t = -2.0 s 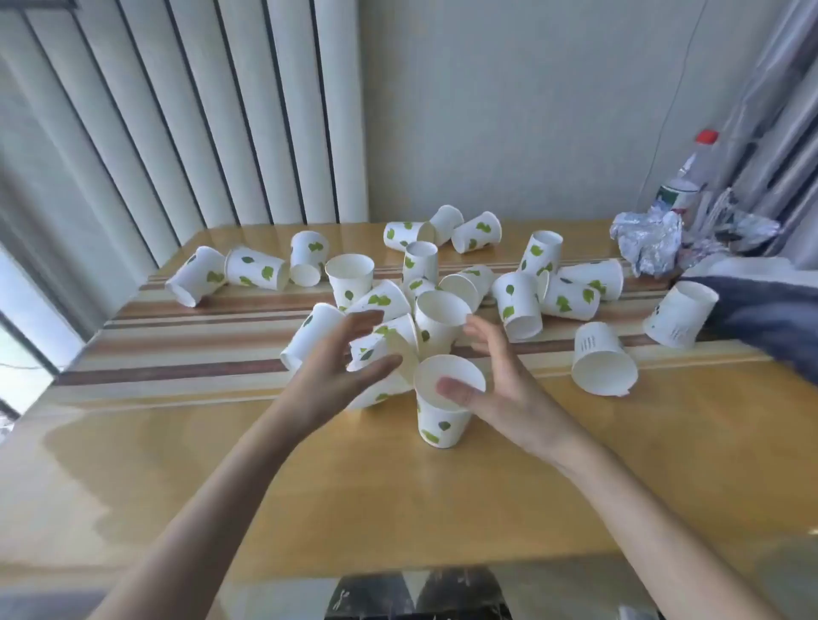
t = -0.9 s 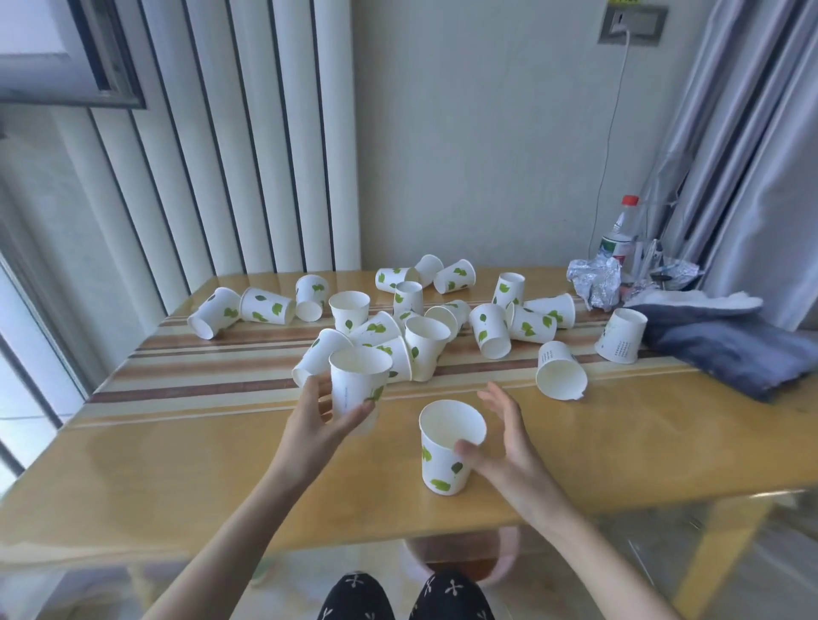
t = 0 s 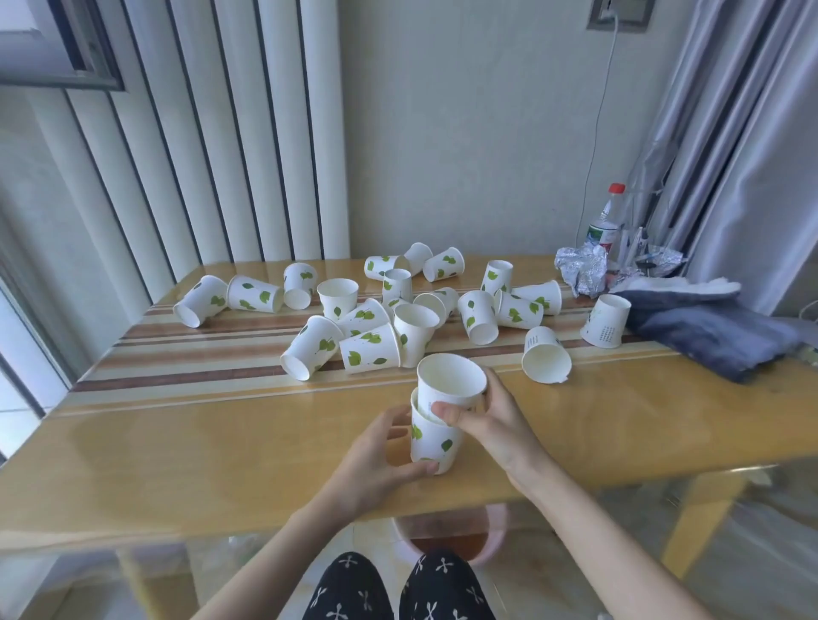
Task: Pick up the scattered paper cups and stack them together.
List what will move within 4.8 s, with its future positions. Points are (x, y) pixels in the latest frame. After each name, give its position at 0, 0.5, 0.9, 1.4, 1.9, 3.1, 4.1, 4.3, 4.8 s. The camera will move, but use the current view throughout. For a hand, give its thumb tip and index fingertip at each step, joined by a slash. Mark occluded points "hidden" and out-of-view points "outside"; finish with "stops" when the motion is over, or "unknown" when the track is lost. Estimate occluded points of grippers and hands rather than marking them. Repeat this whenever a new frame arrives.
leaf-print paper cup: (435, 444) (437, 448) (437, 448) (437, 448) (437, 448) (423, 429) stops
leaf-print paper cup: (449, 387) (443, 407) (443, 407) (443, 407) hidden hidden hidden hidden hidden
leaf-print paper cup: (311, 348) (311, 348) (319, 337) (350, 306) (452, 372) hidden hidden hidden hidden
paper cup with black print: (544, 355) (544, 355) (542, 349) (537, 335) (536, 354) (427, 382) (426, 379) (426, 379) hidden
leaf-print paper cup: (371, 349) (371, 349) (371, 349) (371, 349) (371, 349) (371, 349) (368, 326) (391, 302) (431, 366)
leaf-print paper cup: (414, 332) (414, 332) (414, 332) (414, 332) (414, 332) (414, 332) (442, 311) (471, 315) (483, 293)
left hand: (440, 467)/(418, 409) (368, 380)/(357, 369) (338, 351)/(298, 341) (368, 312)/(344, 305) (464, 402)/(438, 361) (441, 436)/(426, 374) (377, 349)/(354, 315) (405, 316)/(369, 266) (447, 407)/(414, 336)
right hand: (432, 410)/(444, 370) (491, 361)/(503, 343) (524, 347)/(569, 350) (522, 347)/(557, 327) (534, 351)/(571, 322) (407, 381)/(406, 342) (440, 310)/(456, 297) (468, 309)/(486, 300) (480, 297)/(495, 276)

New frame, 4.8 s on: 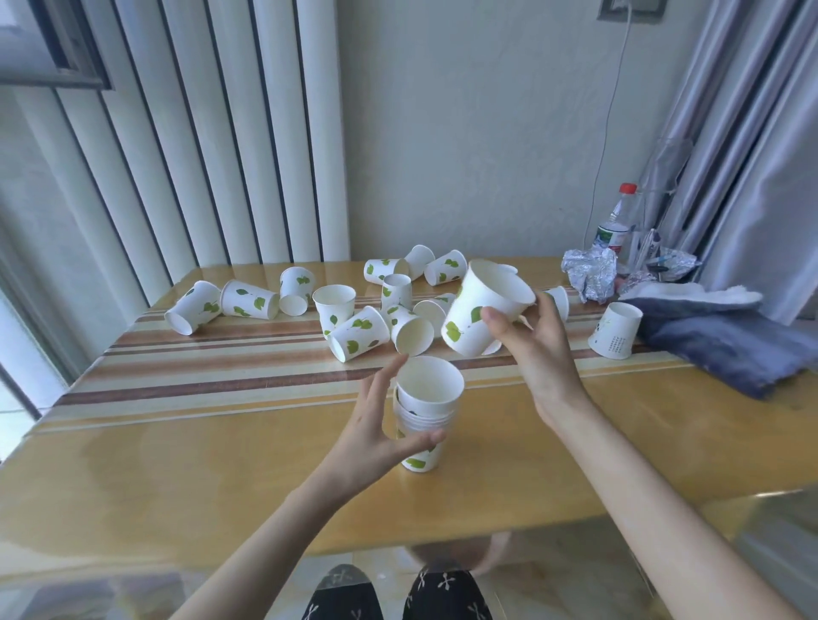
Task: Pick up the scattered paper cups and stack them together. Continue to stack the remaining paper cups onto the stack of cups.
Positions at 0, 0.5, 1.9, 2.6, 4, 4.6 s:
leaf-print paper cup: (484, 308) (423, 382) (422, 382) hidden hidden hidden
leaf-print paper cup: (359, 334) (359, 334) (359, 294) (434, 365) hidden hidden
leaf-print paper cup: (410, 331) (410, 331) (460, 330) (502, 317) (421, 385) (421, 385)
left hand: (445, 434)/(411, 352) (385, 429)/(362, 363) (370, 314)/(335, 274) (439, 399)/(382, 325) (416, 322)/(399, 307) (446, 320)/(414, 294)
right hand: (481, 313)/(498, 289) (421, 410)/(424, 361) (461, 322)/(488, 305) (509, 310)/(531, 285) (490, 314)/(503, 320) (469, 319)/(493, 325)

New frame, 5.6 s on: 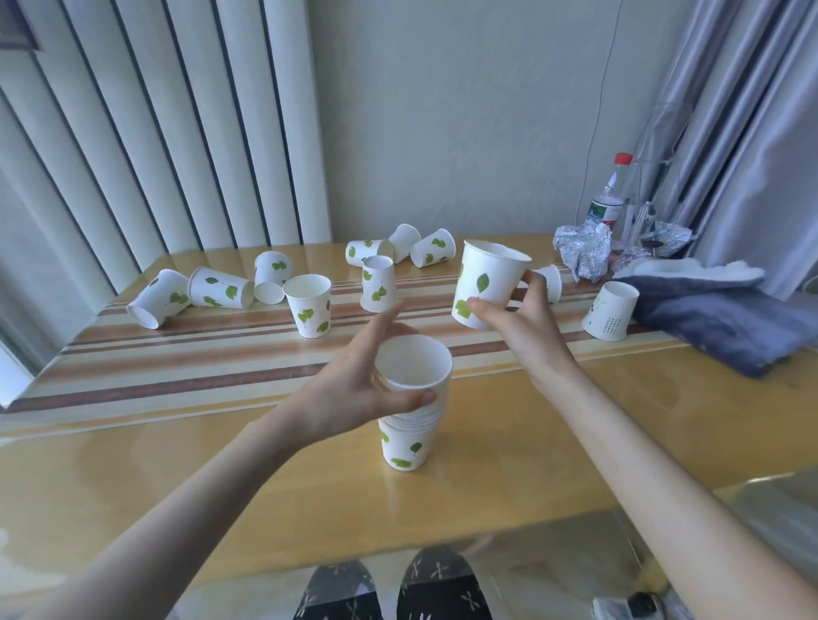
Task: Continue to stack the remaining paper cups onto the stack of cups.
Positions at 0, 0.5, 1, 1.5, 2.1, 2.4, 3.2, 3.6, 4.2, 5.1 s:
leaf-print paper cup: (406, 447) (406, 450) (402, 431) (404, 367) stops
leaf-print paper cup: (488, 284) (409, 337) (403, 350) (404, 296) (405, 300) (405, 300) (405, 300) hidden hidden hidden
leaf-print paper cup: (308, 304) (308, 304) (308, 304) (308, 304) (304, 281) (316, 281) (398, 222) (399, 268) hidden hidden
leaf-print paper cup: (515, 299) (515, 299) (515, 299) (515, 299) (515, 299) (519, 297) (492, 269) (476, 221) (410, 267) (404, 289)
left hand: (436, 397)/(410, 301) (404, 439)/(384, 349) (411, 428)/(400, 371) (403, 367)/(398, 326) (322, 286)/(263, 275) (328, 290)/(300, 287) (409, 233)/(377, 171) (410, 290)/(389, 236) (389, 326)/(351, 266) (403, 283)/(382, 250)
right hand: (471, 297)/(504, 267) (401, 370)/(423, 295) (396, 348)/(403, 297) (415, 284)/(405, 281) (464, 304)/(458, 290) (470, 304)/(463, 290) (474, 264)/(510, 240) (471, 206)/(507, 185) (400, 282)/(413, 239) (464, 248)/(484, 219)

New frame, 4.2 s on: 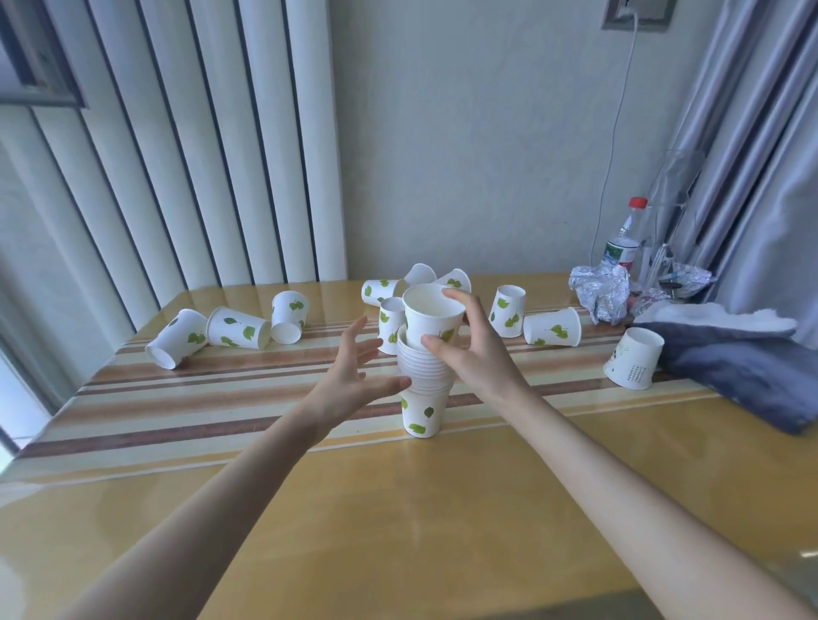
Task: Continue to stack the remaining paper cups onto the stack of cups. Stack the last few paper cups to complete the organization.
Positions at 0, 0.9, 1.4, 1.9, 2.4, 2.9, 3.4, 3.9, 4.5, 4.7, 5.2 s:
leaf-print paper cup: (432, 317) (425, 338) (425, 338) (425, 338) hidden hidden hidden hidden hidden hidden hidden
leaf-print paper cup: (390, 323) (396, 324) (388, 285) (402, 264) (424, 332) hidden hidden hidden hidden hidden hidden
leaf-print paper cup: (507, 311) (507, 311) (483, 288) (493, 268) (486, 254) (425, 323) stops
leaf-print paper cup: (382, 291) (382, 291) (382, 291) (382, 291) (382, 291) (382, 291) (382, 291) (382, 291) (390, 295) (388, 290) (416, 251)
leaf-print paper cup: (552, 327) (552, 327) (552, 327) (552, 327) (552, 327) (552, 327) (552, 327) (548, 328) (503, 309) (485, 307) (491, 281)
left hand: (411, 379)/(371, 313) (419, 325)/(399, 291) (398, 282)/(360, 282) (429, 282)/(424, 270) (454, 355)/(445, 319) (436, 384)/(413, 342) (375, 307)/(375, 315) (411, 291)/(407, 271) (388, 309)/(398, 274) (395, 306)/(383, 280) (431, 242)/(407, 214)
right hand: (422, 334)/(436, 289) (481, 291)/(501, 262) (481, 287)/(505, 273) (495, 262)/(515, 270) (467, 267)/(498, 239) (427, 319)/(431, 299) (499, 322)/(498, 314) (548, 303)/(594, 313) (491, 305)/(520, 278) (472, 305)/(504, 274) (470, 281)/(499, 248)

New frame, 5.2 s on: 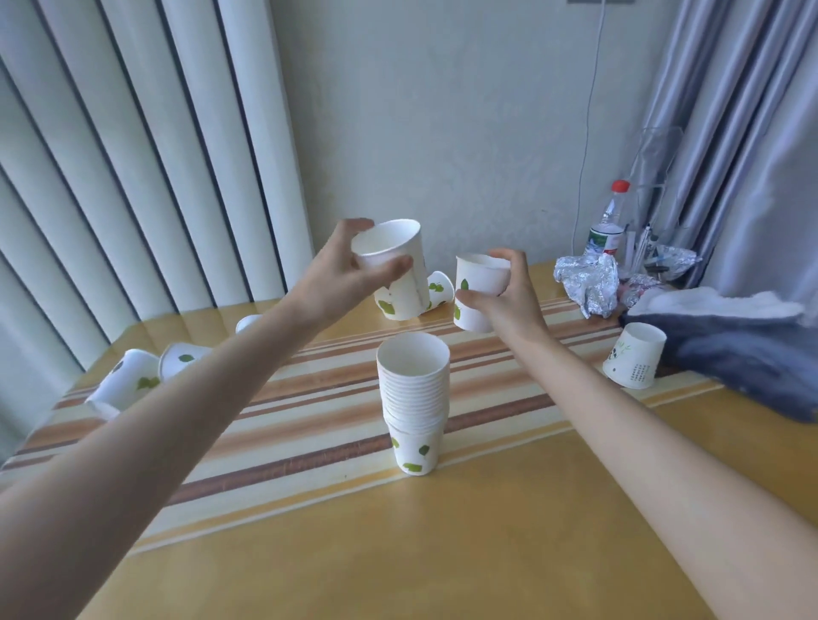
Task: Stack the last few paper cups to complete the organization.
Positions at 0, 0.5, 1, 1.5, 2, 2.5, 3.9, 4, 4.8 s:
leaf-print paper cup: (415, 451) (415, 451) (415, 451) (417, 450) (493, 388) stops
leaf-print paper cup: (394, 268) (414, 329) hidden hidden hidden hidden hidden hidden hidden
leaf-print paper cup: (481, 291) (489, 268) (415, 337) (424, 342) (510, 292) (509, 297) (509, 297) (509, 297) hidden
paper cup with black panda print: (634, 355) (634, 355) (634, 355) (634, 355) (634, 355) (636, 342) (364, 310) (364, 307) (530, 259)
leaf-print paper cup: (249, 325) (249, 325) (249, 325) (249, 325) (249, 325) (249, 325) (252, 335) (248, 333) (437, 232)
left hand: (410, 258)/(378, 224) (433, 353)/(410, 290) (411, 427)/(378, 356) (424, 437)/(402, 381) (504, 378)/(486, 332) (455, 377)/(434, 330) (285, 340)/(248, 321) (271, 348)/(238, 318) (460, 240)/(421, 187)
right hand: (457, 293)/(486, 253) (464, 260)/(498, 221) (403, 348)/(403, 313) (411, 424)/(441, 362) (492, 358)/(513, 322) (595, 341)/(639, 314) (343, 323)/(377, 284) (341, 323)/(375, 277) (507, 276)/(545, 223)

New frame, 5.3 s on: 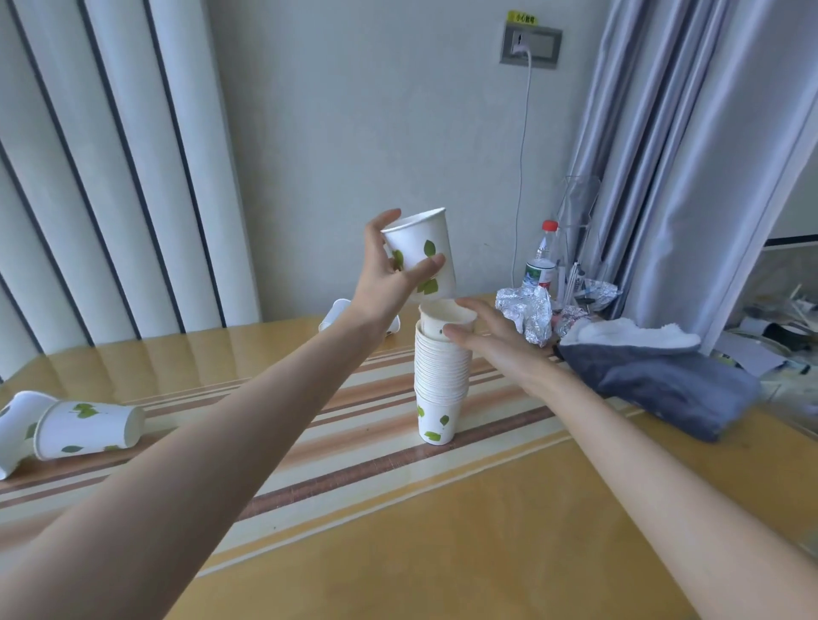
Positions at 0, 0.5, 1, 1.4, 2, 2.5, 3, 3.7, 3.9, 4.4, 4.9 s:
leaf-print paper cup: (437, 422) (437, 422) (437, 422) (437, 422) (437, 422) (437, 422) (437, 422) (437, 422) (438, 421) (407, 422) (281, 439)
leaf-print paper cup: (422, 254) (452, 325) (449, 323) (447, 321) hidden hidden hidden hidden hidden hidden hidden
leaf-print paper cup: (87, 430) (87, 430) (87, 430) (87, 430) (111, 397) (287, 244) (460, 283) hidden hidden hidden hidden
leaf-print paper cup: (19, 430) (19, 430) (19, 430) (19, 430) (34, 423) (207, 301) (394, 250) (446, 301) (451, 309) (399, 310) (231, 326)
left hand: (440, 257)/(404, 214) (465, 330)/(444, 293) (336, 344)/(336, 321) (102, 403)/(102, 377) (62, 422)/(22, 426) (223, 299)/(203, 279) (412, 250)/(374, 234) (461, 312)/(428, 288) (480, 346)/(443, 310) (418, 373)/(384, 320) (265, 390)/(247, 364)
right hand: (441, 328)/(450, 297) (449, 352)/(487, 298) (408, 310)/(398, 289) (172, 399)/(166, 384) (108, 414)/(144, 380) (271, 261)/(313, 195) (443, 300)/(474, 240) (457, 354)/(481, 294) (445, 377)/(480, 317) (395, 387)/(409, 343) (234, 404)/(266, 354)

